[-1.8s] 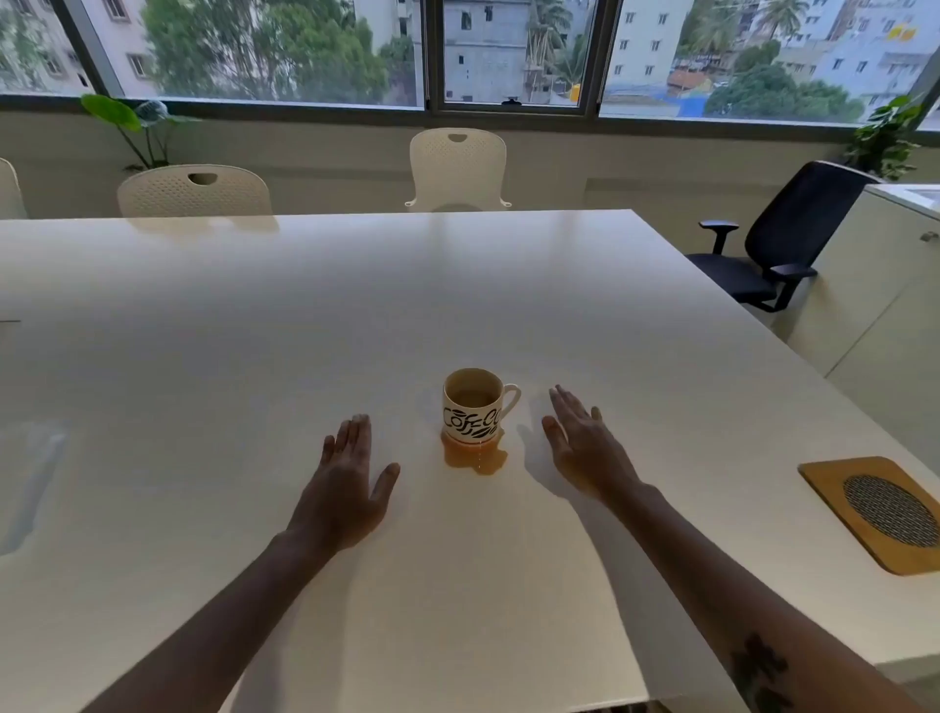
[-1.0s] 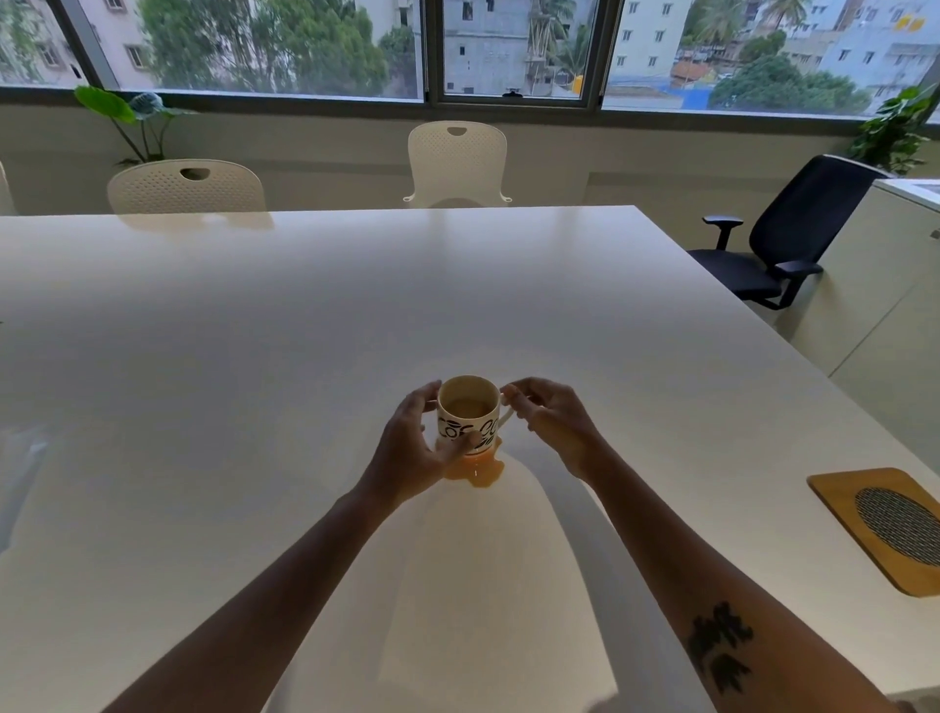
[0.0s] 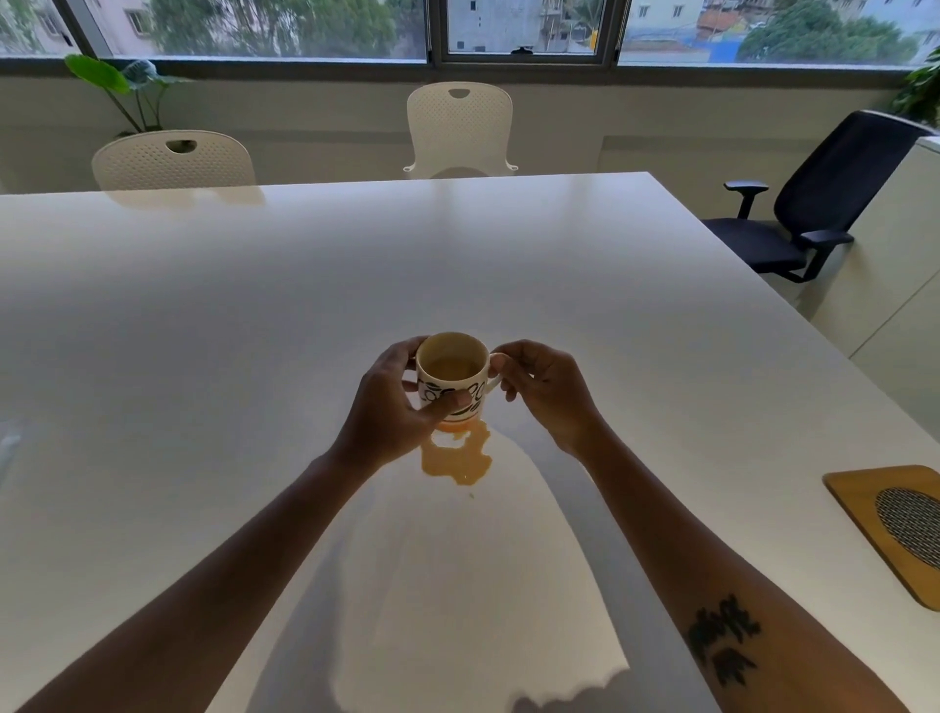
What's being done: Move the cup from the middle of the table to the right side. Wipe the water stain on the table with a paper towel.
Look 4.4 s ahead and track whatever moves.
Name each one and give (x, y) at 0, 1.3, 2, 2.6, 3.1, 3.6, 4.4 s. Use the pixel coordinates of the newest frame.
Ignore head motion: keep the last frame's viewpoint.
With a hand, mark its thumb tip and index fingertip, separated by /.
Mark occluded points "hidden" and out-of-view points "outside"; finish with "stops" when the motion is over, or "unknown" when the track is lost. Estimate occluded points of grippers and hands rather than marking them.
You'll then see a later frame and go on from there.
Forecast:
coffee mug with orange base: (452, 376) (682, 366) (683, 393) (667, 394) stops
left hand: (464, 398)/(432, 341) (693, 382)/(665, 326) (691, 416)/(661, 353) (554, 278)/(524, 218) (262, 215)/(218, 146) outside outside
right hand: (501, 359)/(493, 363) (731, 358)/(720, 359) (726, 385)/(716, 382) (732, 282)/(755, 249) (524, 194)/(551, 130) (203, 213)/(213, 137) outside

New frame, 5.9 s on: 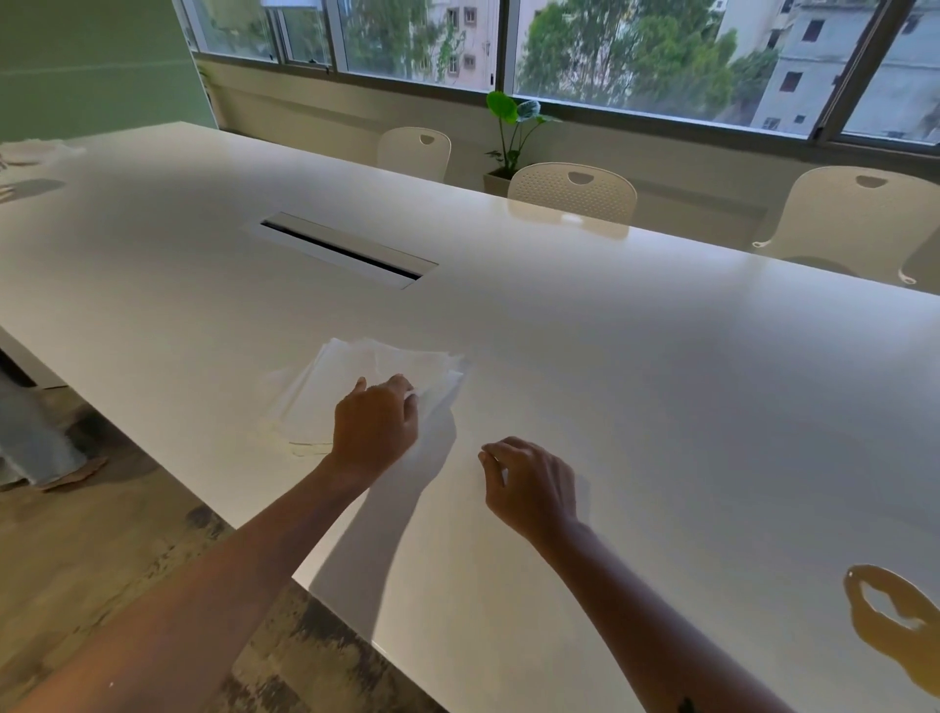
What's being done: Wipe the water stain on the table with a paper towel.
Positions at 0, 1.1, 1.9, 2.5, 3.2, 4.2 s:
white paper towel: (385, 378) (551, 308) (868, 451) (849, 586) (843, 595) (841, 601)
left hand: (403, 401)/(399, 398) (556, 236)/(542, 229) (846, 444)/(816, 421) (842, 611)/(799, 561) (766, 584)/(758, 585) (817, 611)/(802, 587)
right hand: (491, 452)/(489, 458) (612, 409)/(535, 432) outside outside (830, 568)/(851, 516) (862, 565)/(895, 526)

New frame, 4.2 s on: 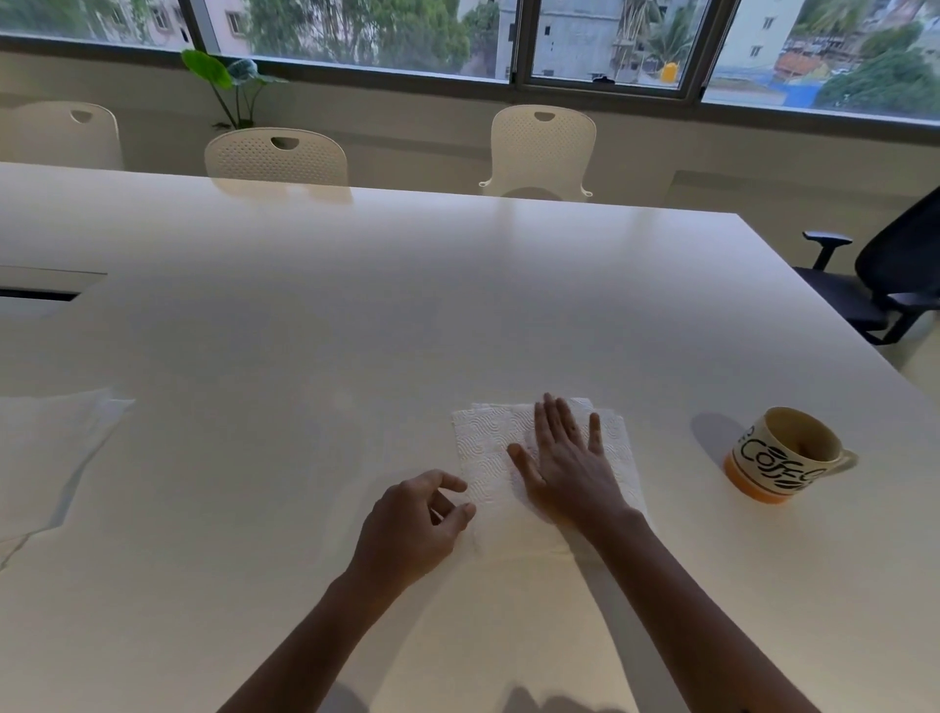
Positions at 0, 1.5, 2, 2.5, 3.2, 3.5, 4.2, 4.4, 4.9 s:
white paper towel: (543, 473) (527, 479) (513, 530) (466, 503) (498, 465) (523, 565) (575, 485) (512, 506) (477, 410)
left hand: (474, 504)/(466, 488) (473, 518)/(474, 485) (409, 532)/(421, 506) (363, 502)/(374, 490) (330, 522)/(348, 500) (343, 519)/(362, 497) (341, 525)/(357, 507) (353, 514)/(362, 504) (322, 531)/(343, 520)
right hand: (516, 448)/(544, 405) (504, 453)/(538, 407) (528, 518)/(496, 475) (487, 505)/(430, 458) (504, 462)/(463, 425) (521, 527)/(492, 514) (594, 495)/(577, 457) (538, 537)/(527, 488) (486, 436)/(471, 405)

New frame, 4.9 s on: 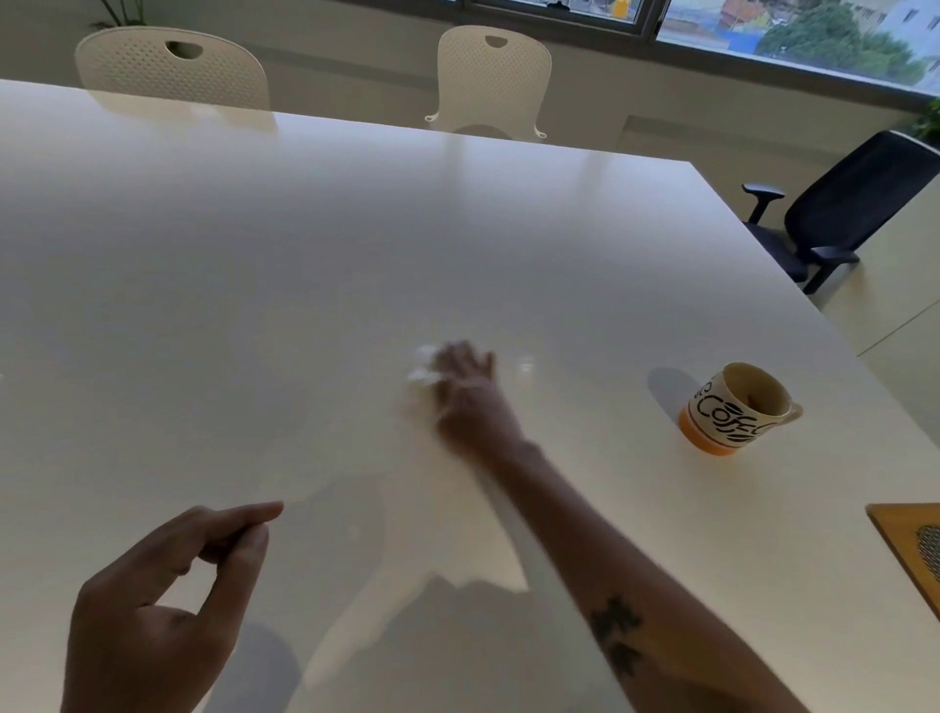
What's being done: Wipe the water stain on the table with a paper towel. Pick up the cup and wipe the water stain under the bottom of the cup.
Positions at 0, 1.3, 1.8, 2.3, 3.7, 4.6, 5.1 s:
coffee mug with orange base: (734, 409) (734, 409) (734, 409) (734, 409) (734, 409) (738, 409) (809, 390)
white paper towel: (432, 373) (425, 610) (688, 589) (707, 518) (874, 539) (921, 538) (845, 506)
left hand: (253, 535)/(280, 517) (229, 564)/(259, 546) (524, 644)/(529, 578) (721, 575)/(676, 512) (818, 484)/(799, 438) (790, 435)/(743, 364) (895, 412)/(812, 335)
right hand: (443, 401)/(425, 368) (456, 586)/(418, 593) (662, 519)/(624, 517) (697, 481)/(660, 449) (891, 538)/(870, 506) (919, 553)/(930, 513) (843, 512)/(847, 496)

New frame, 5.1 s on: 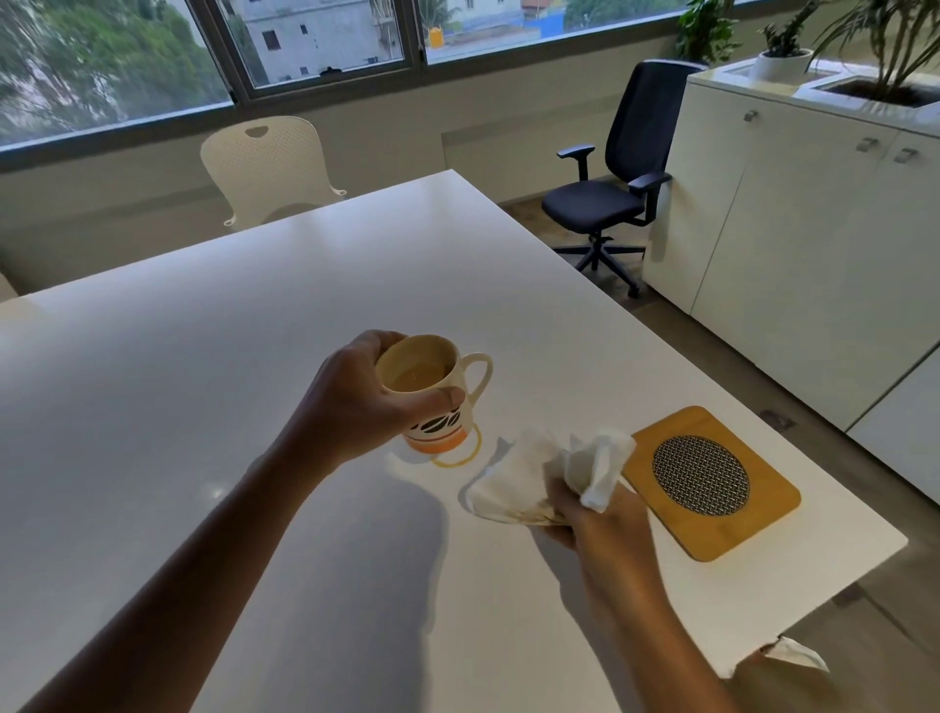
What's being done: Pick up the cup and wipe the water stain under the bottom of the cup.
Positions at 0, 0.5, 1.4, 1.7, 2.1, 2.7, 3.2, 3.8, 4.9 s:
coffee mug with orange base: (426, 394) (358, 411) (279, 431) (241, 439) (231, 450) (206, 465) (190, 494) (193, 514) (208, 507)
white paper towel: (546, 473) (470, 449) (391, 527) (389, 507) (358, 525) (317, 541) (421, 494) (442, 414) (449, 428)
left hand: (457, 396)/(415, 339) (389, 407)/(344, 348) (290, 419)/(247, 368) (249, 432)/(219, 367) (229, 442)/(203, 370) (209, 470)/(171, 391) (163, 522)/(178, 421) (188, 527)/(180, 444) (198, 517)/(198, 446)
right hand: (546, 479)/(546, 462) (428, 449)/(418, 423) (349, 540)/(347, 493) (369, 512)/(371, 473) (295, 517)/(312, 468) (254, 588)/(305, 488) (409, 516)/(401, 464) (442, 453)/(434, 419) (466, 442)/(451, 443)

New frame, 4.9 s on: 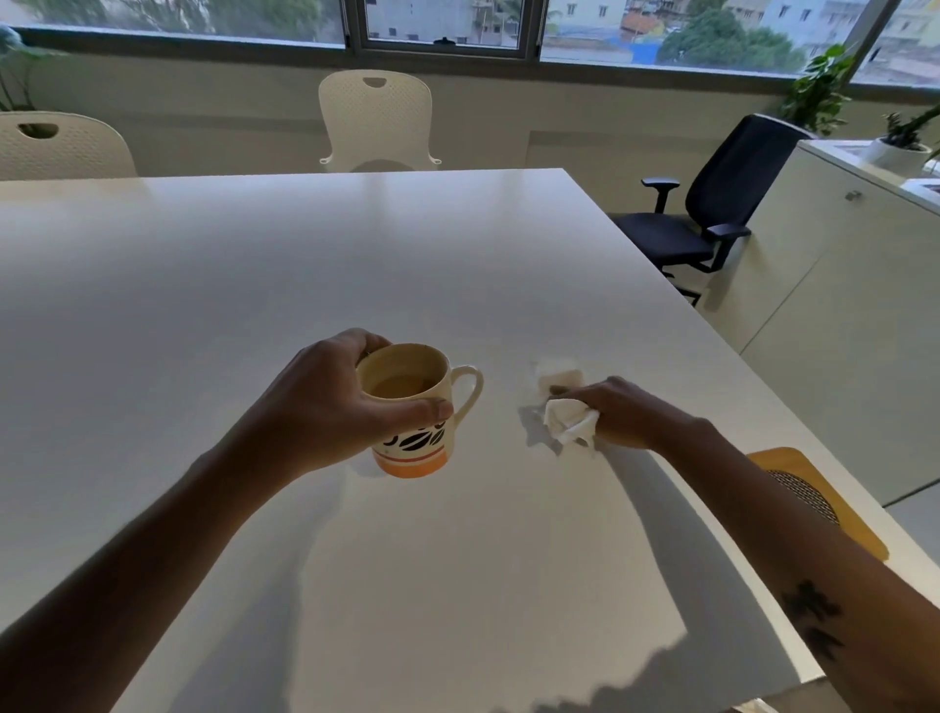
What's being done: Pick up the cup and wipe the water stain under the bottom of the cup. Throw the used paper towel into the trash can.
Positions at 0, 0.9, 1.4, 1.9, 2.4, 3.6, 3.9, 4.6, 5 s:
coffee mug with orange base: (407, 410) (374, 409) (439, 411) (531, 402) (584, 391) (582, 404) stops
white paper towel: (564, 406) (552, 499) (685, 531) (704, 550) (745, 585) (829, 552) outside outside (842, 637)
left hand: (446, 413)/(407, 355) (398, 419)/(376, 351) (484, 421)/(446, 356) (592, 412)/(543, 351) (646, 403)/(594, 347) (840, 508)/(793, 422) outside outside (925, 534)/(895, 496)
right hand: (578, 423)/(562, 419) (545, 506)/(527, 487) (689, 522)/(682, 486) (823, 585)/(776, 544) (829, 587)/(802, 531) (891, 564)/(895, 532) outside outside (925, 635)/(935, 623)

